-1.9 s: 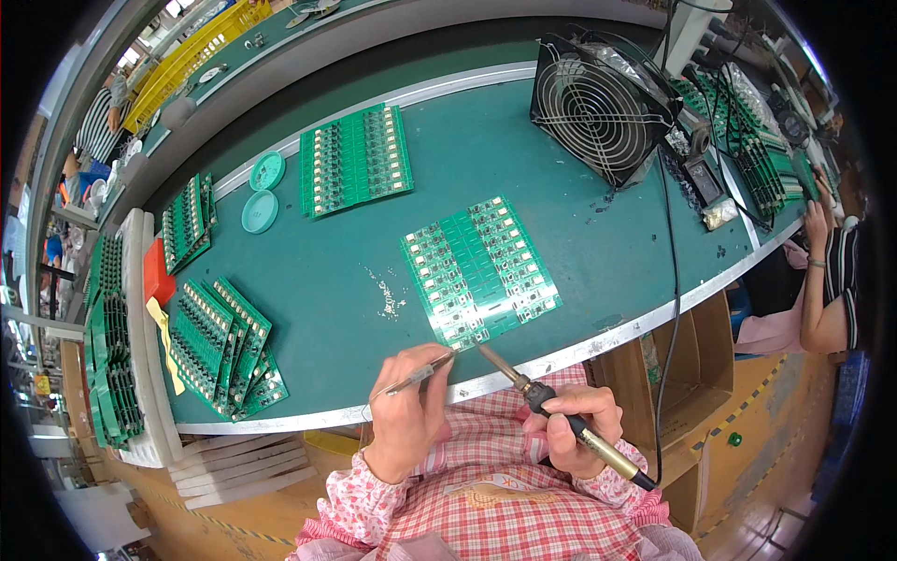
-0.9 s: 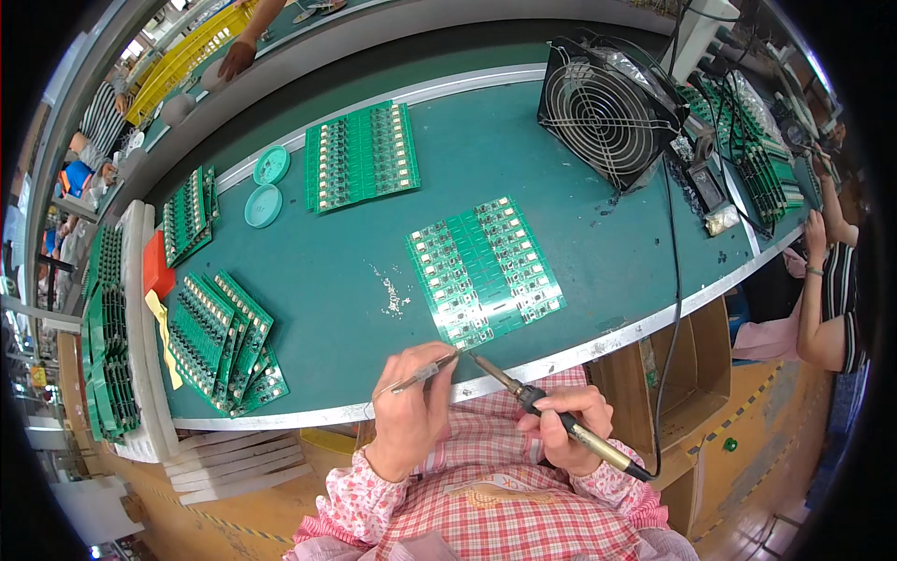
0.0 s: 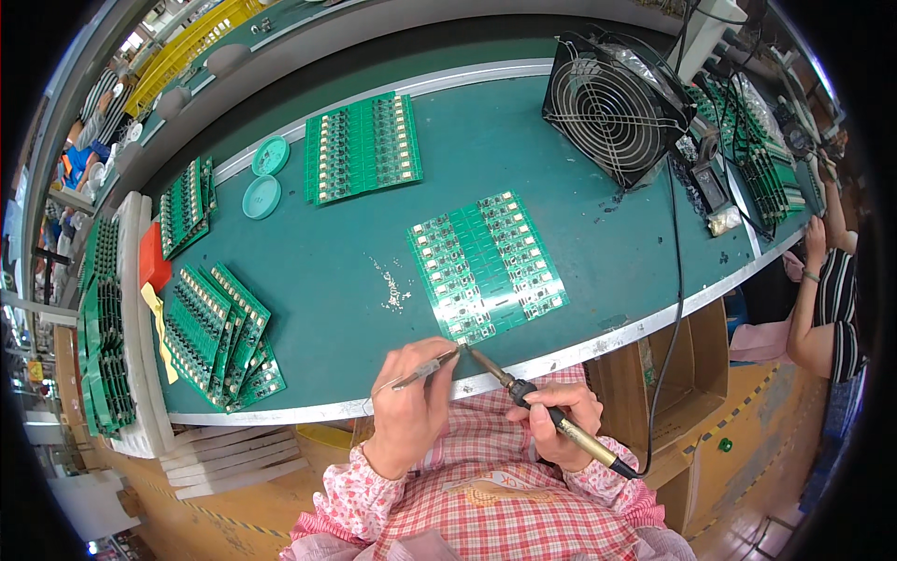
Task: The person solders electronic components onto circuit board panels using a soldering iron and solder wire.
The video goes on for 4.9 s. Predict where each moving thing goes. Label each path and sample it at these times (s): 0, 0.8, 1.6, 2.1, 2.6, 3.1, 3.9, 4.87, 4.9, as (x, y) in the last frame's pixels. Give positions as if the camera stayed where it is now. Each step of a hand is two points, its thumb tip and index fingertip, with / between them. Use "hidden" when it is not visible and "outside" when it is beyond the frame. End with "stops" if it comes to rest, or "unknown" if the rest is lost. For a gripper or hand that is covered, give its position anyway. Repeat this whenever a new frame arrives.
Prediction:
soldering iron: (549, 411) (592, 386) (610, 307) (647, 330) (551, 241) (501, 331) (557, 302) stops
metal tweezers: (426, 367) (422, 367) (403, 356) (361, 371) (383, 358) (377, 360) (369, 362) (322, 273) (322, 274)
thin solder wire: hidden hidden hidden hidden hidden (417, 375) (384, 348) (330, 264) (330, 263)
green circuit board panel: (486, 268) (486, 268) (494, 264) (515, 275) (534, 324) (507, 317) (525, 316) (511, 319) (511, 319)
left hand: (445, 362)/(446, 348) (444, 360)/(446, 347) (430, 361)/(426, 343) (396, 365)/(384, 345) (406, 361)/(395, 344) (458, 376)/(461, 354) (389, 365)/(384, 354) (349, 271)/(341, 262) (349, 272)/(341, 263)
right hand: (522, 409)/(531, 395) (576, 386)/(577, 373) (559, 310)/(595, 278) (613, 328)/(648, 301) (522, 259)/(512, 244) (483, 368)/(476, 354) (527, 322)/(537, 291) (526, 325)/(528, 301) (526, 326)/(528, 301)

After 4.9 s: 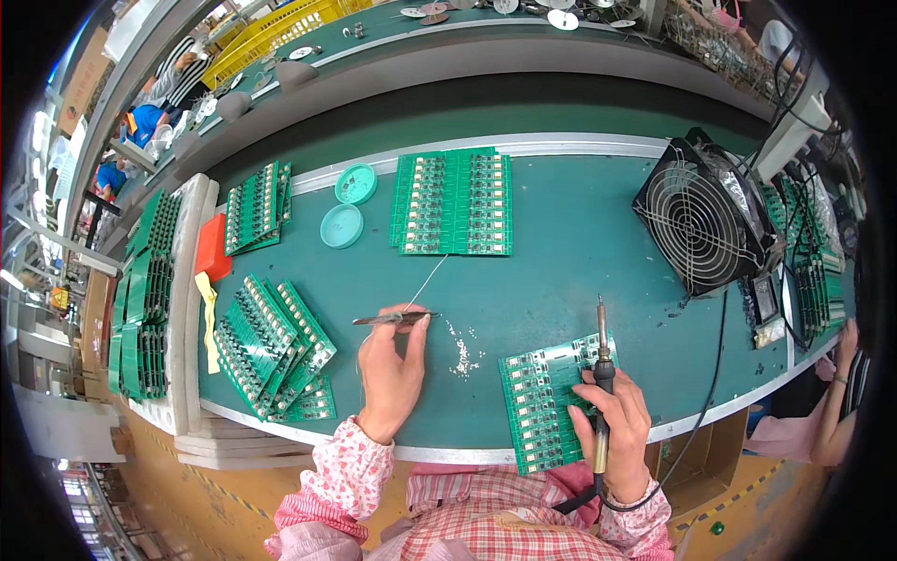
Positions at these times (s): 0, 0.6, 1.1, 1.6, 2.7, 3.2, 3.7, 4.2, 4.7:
soldering iron: (604, 396) (604, 395) (602, 396) (603, 395) (623, 403) (618, 419) (635, 421) stops
metal tweezers: (394, 318) (395, 321) (393, 318) (397, 319) (483, 361) (489, 366) stops
thin solder wire: (404, 310) (405, 314) (403, 312) (406, 313) (467, 363) (470, 369) stops
left hand: (421, 322)/(414, 312) (424, 324)/(418, 315) (422, 323)/(417, 314) (424, 323)/(419, 315) (502, 370)/(502, 360) (505, 370)/(506, 361) stops
right hand: (573, 408)/(582, 389) (572, 409)/(582, 389) (572, 410)/(581, 391) (573, 409)/(582, 390) (602, 404)/(606, 386) (594, 416)/(601, 400) (616, 419)/(633, 406) stops

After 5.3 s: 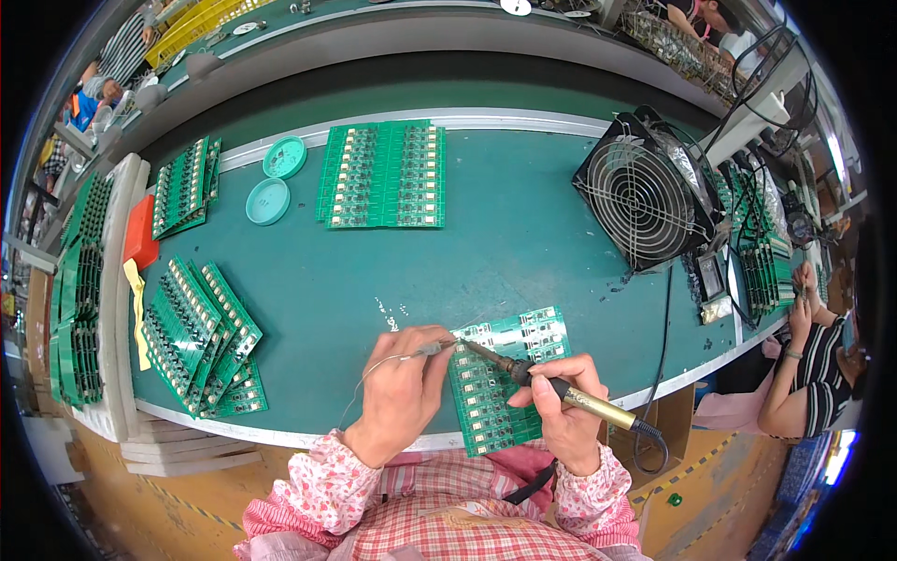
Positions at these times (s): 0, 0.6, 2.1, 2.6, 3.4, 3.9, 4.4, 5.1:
soldering iron: (547, 381) (536, 403) (542, 384) (540, 395) (534, 384) (532, 364) stops
metal tweezers: (428, 349) (429, 347) (428, 345) (430, 347) (382, 349) (344, 328) (375, 339) (367, 336)
thin solder wire: (405, 356) (405, 352) (404, 352) (405, 354) (401, 333) (360, 321) (372, 336) (372, 333)
left hand: (443, 352)/(445, 341) (444, 350)/(446, 340) (443, 348)/(445, 338) (444, 351)/(447, 339) (419, 352)/(419, 341) (380, 340)/(376, 329) (399, 341)/(396, 333) (393, 341)/(391, 331)
right hand: (529, 382)/(537, 371) (497, 402)/(514, 385) (527, 380)/(524, 374) (517, 391)/(516, 382) (505, 401)/(515, 369) (508, 380)/(515, 350) (508, 382)/(515, 352) unknown

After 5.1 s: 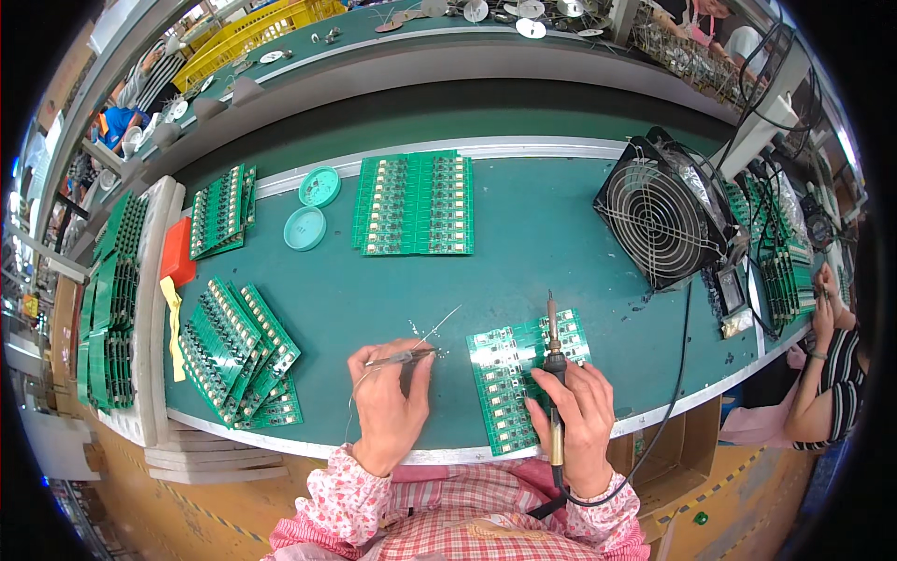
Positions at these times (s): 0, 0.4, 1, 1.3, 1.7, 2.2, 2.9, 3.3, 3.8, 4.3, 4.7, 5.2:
soldering iron: (556, 388) (555, 389) (556, 385) (555, 387) (552, 392) (559, 395) (562, 395) (589, 410) (597, 412) (595, 414) (568, 412) (563, 419)
metal tweezers: (401, 356) (403, 360) (407, 357) (408, 357) (426, 353) (444, 366) (449, 368) stops
thin solder wire: (405, 353) (407, 355) (402, 357) (404, 357) (436, 349) (436, 366) stops
left hand: (425, 361)/(423, 351) (424, 360)/(423, 356) (425, 359)/(425, 353) (426, 359)/(426, 352) (450, 361)/(447, 353) (463, 371)/(463, 363) (467, 372)/(469, 364) stops

